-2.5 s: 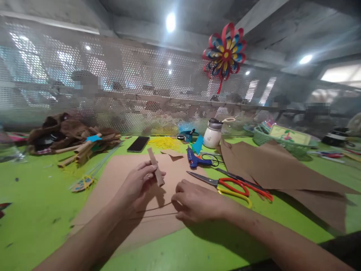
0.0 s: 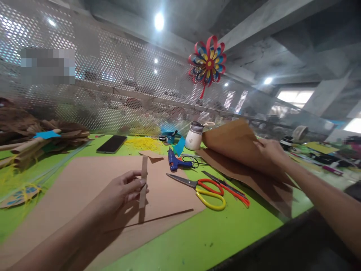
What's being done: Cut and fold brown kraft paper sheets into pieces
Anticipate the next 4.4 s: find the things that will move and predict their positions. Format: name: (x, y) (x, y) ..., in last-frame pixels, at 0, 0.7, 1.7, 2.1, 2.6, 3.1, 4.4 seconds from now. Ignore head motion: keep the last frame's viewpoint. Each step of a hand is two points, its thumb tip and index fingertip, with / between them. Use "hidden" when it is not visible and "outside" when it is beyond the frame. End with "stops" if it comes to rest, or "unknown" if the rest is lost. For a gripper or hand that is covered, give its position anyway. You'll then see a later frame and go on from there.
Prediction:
small folded brown paper strip: (143, 188) (148, 185) (151, 185) (151, 186) (149, 186) (141, 189) (131, 150)
stack of dark brown paper sheets: (237, 148) (249, 167) (248, 168) (249, 169) (239, 141) (253, 174) (250, 169)
left hand: (150, 181)/(147, 176) (153, 183)/(149, 178) (154, 187)/(151, 181) (155, 187)/(151, 181) (156, 186)/(151, 182) (152, 187)/(151, 186) (131, 162)/(131, 160)
right hand: (256, 143)/(254, 144) (238, 176)/(236, 178) (217, 169)/(219, 165) (224, 174)/(224, 169) (246, 154)/(249, 148) (215, 162)/(215, 163) (170, 193)/(169, 194)

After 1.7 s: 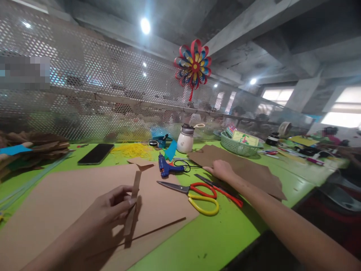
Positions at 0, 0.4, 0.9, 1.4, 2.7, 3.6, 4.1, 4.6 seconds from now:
small folded brown paper strip: (133, 203) (133, 205) (131, 204) (125, 207) (117, 162) (104, 168) stops
stack of dark brown paper sheets: (240, 169) (241, 170) (230, 143) (244, 176) (236, 177) stops
small tan paper scrap: (141, 163) (141, 163) (141, 163) (141, 163) (141, 163) (141, 163) (153, 150) hidden
left hand: (142, 201)/(139, 194) (142, 201)/(139, 195) (143, 200)/(139, 196) (139, 202)/(138, 201) (118, 174)/(119, 171) (130, 242)/(134, 211) (127, 245)/(129, 209) (122, 261)/(133, 218)
right hand: (210, 172)/(213, 168) (218, 176)/(218, 171) (238, 154)/(240, 148) (207, 166)/(208, 166) (161, 205)/(160, 206) (164, 176)/(164, 179) (172, 145)/(170, 148) unknown

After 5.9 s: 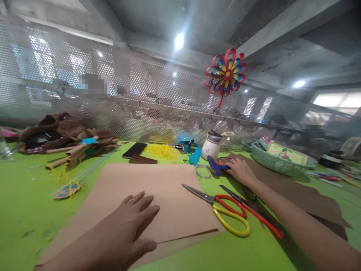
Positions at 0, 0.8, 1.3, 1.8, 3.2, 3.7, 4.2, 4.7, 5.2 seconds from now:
scissors with red and yellow handles: (215, 202) (215, 202) (219, 203) (230, 208) (264, 225) stops
blue hot glue gun: (217, 166) (213, 168) (218, 174) stops
large folded tan kraft paper sheet: (147, 199) (147, 199) (148, 196) (150, 193) (158, 196) (164, 174) (167, 149) (164, 154) (165, 155)
right hand: (227, 169)/(226, 167) (221, 171)/(218, 168) (228, 211)/(221, 201) (254, 224)/(233, 202) (228, 223)/(217, 220) (216, 192)/(217, 194) (211, 167)/(208, 170) (211, 157)/(210, 161) (204, 128)/(205, 133)

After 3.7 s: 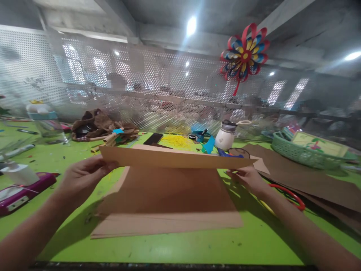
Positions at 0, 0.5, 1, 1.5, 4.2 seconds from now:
large folded tan kraft paper sheet: (178, 157) (180, 136) (178, 140) (178, 141) (172, 187)
right hand: (226, 174)/(227, 177) (222, 152)/(219, 155) (222, 143)/(221, 147) (215, 114)/(217, 120) (237, 204)/(254, 220)

